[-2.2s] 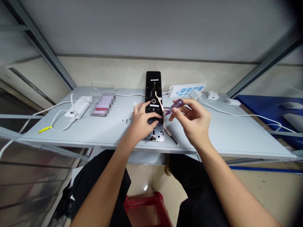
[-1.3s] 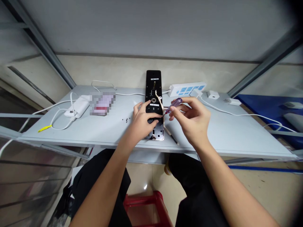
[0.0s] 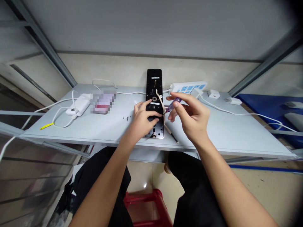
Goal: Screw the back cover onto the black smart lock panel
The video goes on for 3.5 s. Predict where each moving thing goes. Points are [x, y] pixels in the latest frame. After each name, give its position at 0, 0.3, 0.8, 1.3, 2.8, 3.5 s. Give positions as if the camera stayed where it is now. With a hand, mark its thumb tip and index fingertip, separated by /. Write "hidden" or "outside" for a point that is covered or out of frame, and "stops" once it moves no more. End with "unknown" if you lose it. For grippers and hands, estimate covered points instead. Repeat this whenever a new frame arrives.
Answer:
left hand: [155, 119]/[161, 117] [155, 119]/[161, 116] [155, 119]/[155, 109] stops
right hand: [173, 103]/[171, 97] [169, 102]/[170, 99] [170, 106]/[165, 107] unknown

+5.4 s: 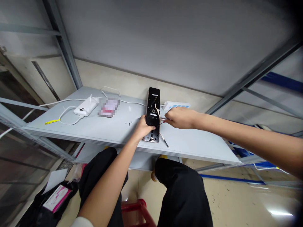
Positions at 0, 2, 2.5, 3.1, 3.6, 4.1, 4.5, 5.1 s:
purple-handled screwdriver: [165, 120] [144, 118] [141, 117] [159, 111] [164, 114] [166, 118] [169, 115] [169, 113]
small black screw: hidden hidden hidden hidden [150, 115] [151, 118] stops
right hand: [166, 120]/[170, 123] [146, 116]/[145, 116] [141, 117]/[140, 117] [162, 111]/[163, 112] [166, 113]/[167, 114] [167, 116]/[168, 118] [173, 114]/[176, 114] [175, 112]/[175, 111]

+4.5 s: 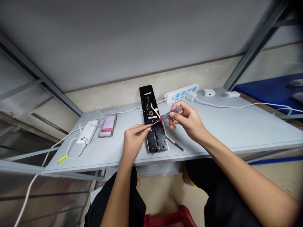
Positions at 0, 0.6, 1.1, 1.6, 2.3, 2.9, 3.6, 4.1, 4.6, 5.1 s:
purple-handled screwdriver: [164, 117] [161, 116] [162, 116] [158, 113] [152, 110] [151, 110] [151, 111] [150, 110] [147, 110] [145, 113]
left hand: [150, 128]/[152, 125] [147, 127]/[150, 124] [148, 130]/[150, 122] [147, 128]/[146, 120] [150, 122]/[146, 121] stops
right hand: [168, 114]/[173, 112] [167, 113]/[170, 109] [167, 114]/[171, 110] [161, 110]/[164, 107] [152, 109]/[156, 105] [151, 110]/[154, 107] [150, 112]/[152, 108] [147, 110]/[148, 104] [146, 103]/[144, 100] [141, 106]/[141, 104]

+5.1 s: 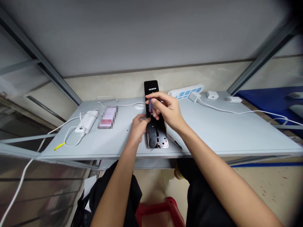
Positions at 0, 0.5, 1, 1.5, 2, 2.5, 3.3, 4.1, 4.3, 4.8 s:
right hand: [148, 100]/[148, 99] [149, 98]/[152, 98] [147, 98]/[153, 98] [148, 97]/[152, 99] [146, 100]/[155, 101] [149, 102]/[153, 103] [151, 111]/[151, 111] [155, 108]/[158, 109] [158, 110]/[159, 111] [153, 111]/[157, 113]

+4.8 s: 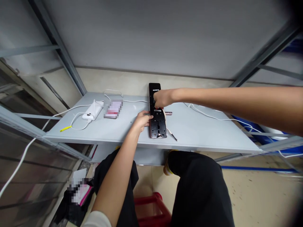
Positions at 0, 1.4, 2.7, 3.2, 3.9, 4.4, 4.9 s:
right hand: [158, 107]/[161, 109] [157, 106]/[160, 110] [160, 109]/[157, 106] [159, 105]/[163, 109] [152, 104]/[157, 104] [154, 103]/[157, 101] [155, 104]/[155, 103]

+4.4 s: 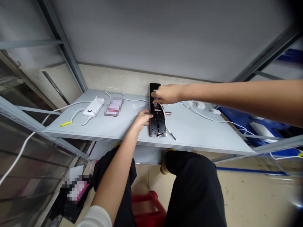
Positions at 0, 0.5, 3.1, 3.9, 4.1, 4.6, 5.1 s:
purple-handled screwdriver: [156, 104] [156, 104] [159, 99] [174, 102] [172, 102] [168, 104] [170, 104]
right hand: [155, 102]/[157, 101] [155, 103]/[156, 102] [161, 99]/[162, 99] [178, 102]/[179, 103] [176, 102]/[176, 103] [172, 104]/[173, 105] [175, 105]/[175, 104]

